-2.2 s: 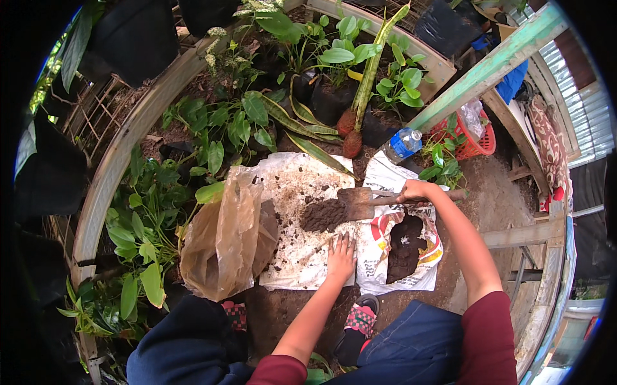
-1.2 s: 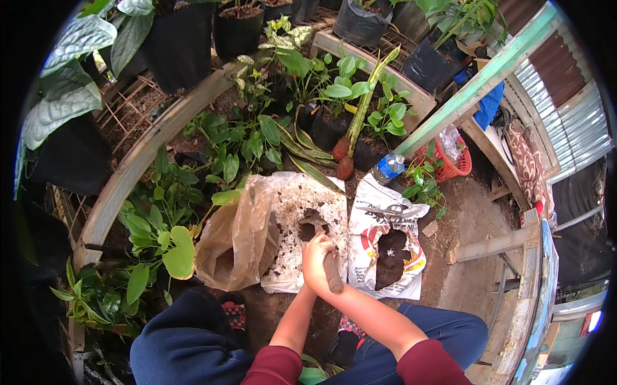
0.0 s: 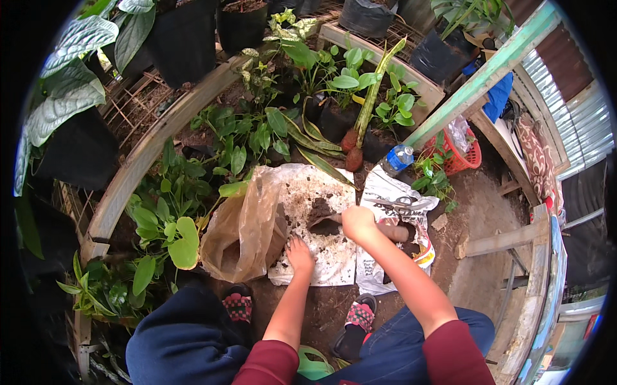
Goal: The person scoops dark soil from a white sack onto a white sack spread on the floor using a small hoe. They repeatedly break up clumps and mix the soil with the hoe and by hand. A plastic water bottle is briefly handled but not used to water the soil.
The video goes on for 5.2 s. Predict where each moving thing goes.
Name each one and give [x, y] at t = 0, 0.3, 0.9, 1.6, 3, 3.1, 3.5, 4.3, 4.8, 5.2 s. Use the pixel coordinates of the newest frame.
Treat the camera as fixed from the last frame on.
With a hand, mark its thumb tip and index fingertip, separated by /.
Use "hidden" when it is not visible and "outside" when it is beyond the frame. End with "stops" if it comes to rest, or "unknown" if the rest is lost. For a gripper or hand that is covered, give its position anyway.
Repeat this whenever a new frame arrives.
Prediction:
small wooden-handled shovel: [355, 222] [347, 214] [346, 221] [359, 217] [371, 227] [373, 226] [374, 228] [364, 230] [369, 234] [379, 204]
left hand: [316, 259]/[297, 237] [310, 260]/[292, 240] [311, 260]/[291, 239] [309, 259]/[290, 238] [324, 238]/[314, 219] [333, 241]/[324, 220] [324, 231]/[315, 215] [328, 234]/[318, 215] [323, 222]/[308, 208] [335, 211]/[323, 197]
right hand: [348, 223]/[349, 222] [338, 213]/[339, 211] [343, 221]/[342, 220] [367, 223]/[366, 219] [388, 237]/[390, 229] [388, 237]/[391, 228] [390, 235]/[392, 225] [378, 234]/[381, 240] [386, 237]/[388, 243] [394, 213]/[398, 205]

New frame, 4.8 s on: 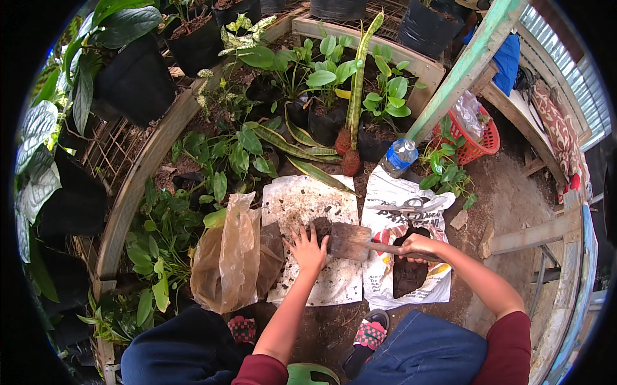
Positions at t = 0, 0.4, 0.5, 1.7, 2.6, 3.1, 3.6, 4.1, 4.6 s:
small wooden-handled shovel: [382, 247] [391, 210] [382, 202] [339, 199] stops
clump of dark soil: [321, 232] [332, 238] [335, 230] [318, 231] [320, 232] [327, 235] [322, 236] [322, 233] [317, 234]
left hand: [328, 237]/[312, 223] [343, 222]/[330, 208] [344, 231]/[335, 218] [327, 274]/[294, 245] [323, 254]/[329, 230] [321, 250]/[328, 228] [316, 245]/[324, 227] [314, 246]/[322, 226] [317, 250]/[310, 223]
right hand: [399, 251]/[402, 257] [408, 223]/[413, 212] [396, 214]/[401, 205] [311, 247]/[333, 225] [326, 250]/[331, 235] [334, 234]/[343, 220] [322, 252]/[330, 232] [338, 234]/[343, 228] [321, 244]/[324, 217]

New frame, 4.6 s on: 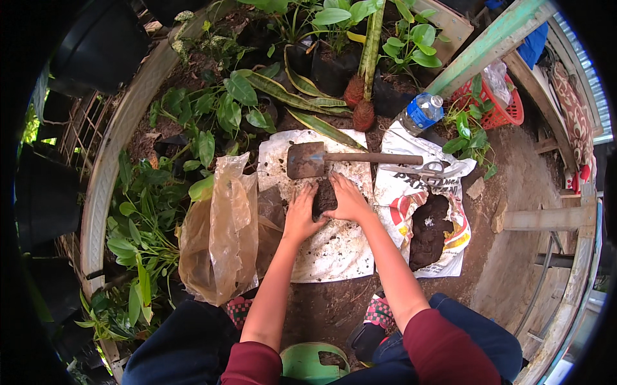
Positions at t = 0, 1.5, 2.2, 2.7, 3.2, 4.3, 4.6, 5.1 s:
clump of dark soil: [325, 197] [332, 199] [329, 198] [326, 198] [327, 218] [315, 313] [287, 279] [292, 267]
left hand: [325, 217]/[317, 185] [327, 208]/[325, 188] [321, 212]/[323, 188] [319, 208]/[317, 193] [315, 188]/[341, 179] [260, 218]/[288, 217] [275, 194]/[331, 201] [277, 180]/[341, 181]
right hand: [329, 209]/[333, 177] [345, 203]/[351, 198] [333, 205]/[343, 198] [340, 203]/[347, 196] [356, 199]/[349, 199] outside/[268, 367] [258, 338]/[280, 312] [308, 322]/[337, 263]

